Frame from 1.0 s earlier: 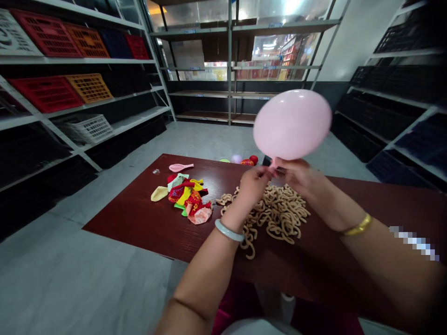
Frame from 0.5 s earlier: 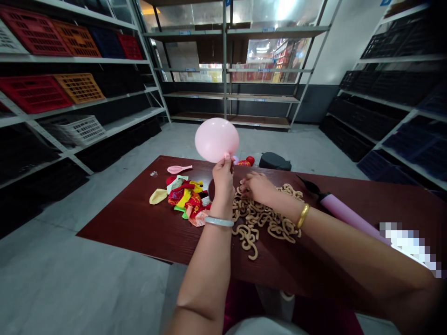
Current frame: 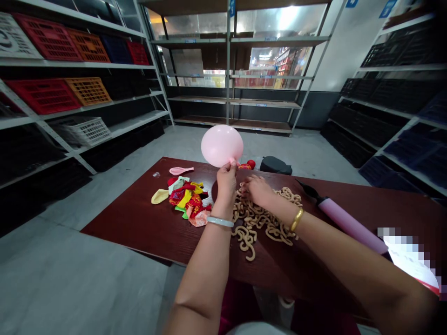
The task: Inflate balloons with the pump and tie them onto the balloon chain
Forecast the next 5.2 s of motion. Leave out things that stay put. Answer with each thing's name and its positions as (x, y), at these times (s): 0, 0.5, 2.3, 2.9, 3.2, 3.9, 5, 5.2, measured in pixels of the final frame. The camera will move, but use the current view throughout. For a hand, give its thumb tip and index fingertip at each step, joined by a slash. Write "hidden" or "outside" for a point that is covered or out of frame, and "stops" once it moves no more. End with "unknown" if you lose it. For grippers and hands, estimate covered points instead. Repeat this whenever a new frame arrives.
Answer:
inflated pink balloon: (222, 146) (237, 143) (271, 149) (289, 153) (297, 157) (290, 154) (298, 146) (299, 149)
tan C-shaped chain link: hidden (255, 168) (266, 178) (275, 189) (280, 188) (285, 187) stops
left hand: (235, 159)/(239, 165) (245, 161)/(248, 168) (275, 176)/(271, 179) (275, 183)/(276, 186) (277, 185)/(280, 187) (282, 185)/(287, 186) (288, 185)/(288, 191) (288, 184)/(288, 191)
right hand: (244, 191)/(244, 192) (261, 171)/(259, 172) (278, 179)/(273, 181) (285, 189)/(278, 186) (289, 185)/(287, 185) (290, 182)/(288, 184) (296, 185)/(292, 183) (294, 184)/(291, 182)

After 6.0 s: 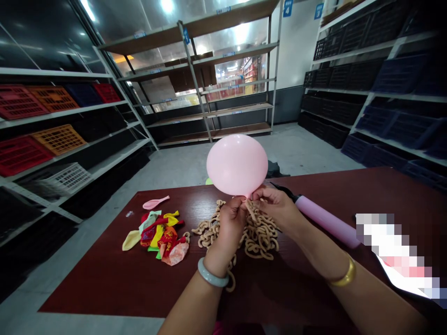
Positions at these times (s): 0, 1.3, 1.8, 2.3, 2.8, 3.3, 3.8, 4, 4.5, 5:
inflated pink balloon: (237, 165) (242, 156) (253, 179) stops
tan C-shaped chain link: (249, 207) (245, 185) hidden hidden hidden hidden hidden hidden hidden hidden
red balloon: hidden hidden hidden hidden (187, 205) (229, 196) (227, 197) (228, 189) (209, 195) (220, 195)
pink and black hand pump: (323, 218) (323, 218) (323, 218) (323, 218) (323, 218) (323, 218) (310, 208) (308, 208) (270, 217) (271, 218)
left hand: (248, 201)/(251, 206) (243, 198)/(244, 193) (234, 201)/(237, 194) (214, 199)/(217, 194) (215, 203)/(225, 206) (229, 191)/(238, 191) (226, 193)/(229, 189) (224, 190)/(229, 187) (211, 189)/(217, 189) (217, 190)/(223, 190)
right hand: (252, 202)/(254, 202) (245, 176)/(247, 178) unknown

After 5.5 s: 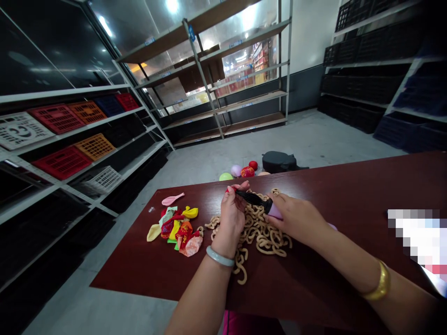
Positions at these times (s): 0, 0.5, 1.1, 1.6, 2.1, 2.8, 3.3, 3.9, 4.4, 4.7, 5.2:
red balloon: (228, 191) (232, 192) (227, 193) (170, 197) (204, 190) (165, 195) (200, 195) (168, 199) (194, 197) (150, 200) (191, 198)
pink and black hand pump: (281, 214) (283, 211) (278, 214) (262, 215) (265, 214) (272, 213) (268, 213) (271, 207) (264, 213) (269, 207) (264, 212)
left hand: (232, 186)/(239, 188) (246, 189)/(253, 189) (235, 186)/(243, 193) (191, 185)/(195, 200) (225, 185)/(232, 196) (189, 184)/(194, 201) (225, 188)/(233, 202) (199, 186)/(206, 198) (224, 192)/(233, 202) (187, 189)/(193, 200) (224, 192)/(234, 200)
right hand: (269, 214)/(268, 194) (270, 214)/(268, 192) (264, 217)/(263, 194) (268, 222)/(261, 200) (270, 220)/(262, 198) (282, 222)/(266, 201) (270, 220)/(262, 199) (276, 212)/(269, 193) (267, 216)/(260, 196) (274, 212)/(268, 193) (267, 218)/(259, 197)

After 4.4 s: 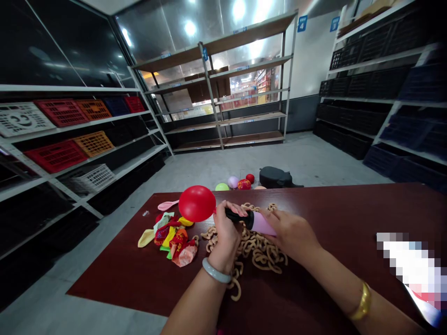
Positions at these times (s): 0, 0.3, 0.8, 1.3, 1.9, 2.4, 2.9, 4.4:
red balloon: (197, 204) (155, 202) (194, 204) (162, 197) (194, 205) (163, 202) (198, 203) (152, 199)
pink and black hand pump: (265, 224) (271, 219) (266, 224) (274, 217) (266, 225) (277, 219) (267, 224) (278, 216)
left hand: (226, 201)/(235, 212) (191, 195)/(196, 206) (227, 201)/(235, 210) (193, 194)/(199, 204) (231, 201)/(236, 214) (198, 193)/(202, 203) (232, 200)/(237, 213) (196, 192)/(199, 203)
right hand: (266, 230)/(260, 208) (273, 226)/(267, 207) (265, 232)/(259, 209) (276, 225)/(271, 206) (264, 233)/(258, 210) (275, 225)/(271, 207) (266, 231)/(263, 211) (278, 222)/(275, 204)

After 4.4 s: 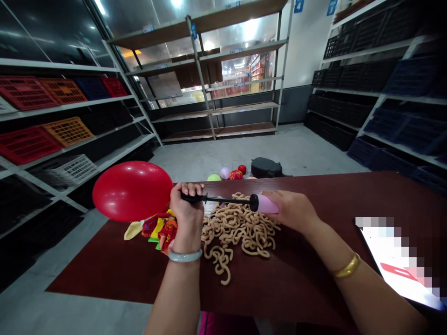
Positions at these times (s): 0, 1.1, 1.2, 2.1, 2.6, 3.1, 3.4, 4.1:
red balloon: (133, 191) (132, 183) (155, 194) (127, 190) (186, 188) (133, 194) (156, 189) (142, 183)
pink and black hand pump: (267, 205) (268, 204) (267, 206) (263, 209) (261, 211) (262, 211) (262, 210) (259, 214)
left hand: (183, 183)/(186, 194) (185, 179)/(187, 191) (200, 182)/(203, 193) (181, 181)/(181, 194) (230, 188)/(231, 200) (183, 183)/(182, 195) (201, 182)/(202, 195) (191, 182)/(189, 193)
right hand: (267, 211)/(265, 194) (265, 211)/(265, 193) (264, 213)/(264, 195) (262, 215)/(260, 197) (258, 218)/(257, 201) (262, 217)/(258, 200) (261, 217)/(259, 198) (259, 221)/(256, 206)

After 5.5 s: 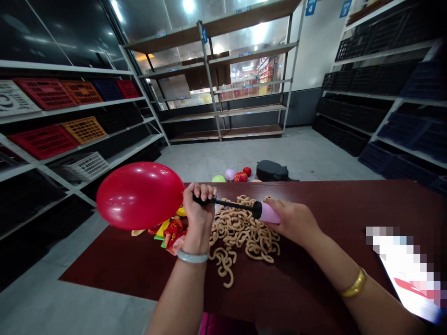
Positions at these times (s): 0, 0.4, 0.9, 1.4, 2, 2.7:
red balloon: (140, 195) (186, 197) (146, 187) (188, 188) (191, 179) (173, 178)
pink and black hand pump: (270, 213) (266, 216) (270, 214) (266, 215) (267, 220) (294, 201)
left hand: (196, 184)/(198, 197) (235, 192)/(236, 204) (195, 182)/(194, 193) (227, 188)/(227, 199) (230, 188)/(234, 199) (212, 183)/(217, 199)
right hand: (267, 220)/(265, 201) (262, 222)/(262, 204) (272, 222)/(265, 205) (262, 223)/(262, 204) (264, 225)/(252, 206) (291, 208)/(286, 192)

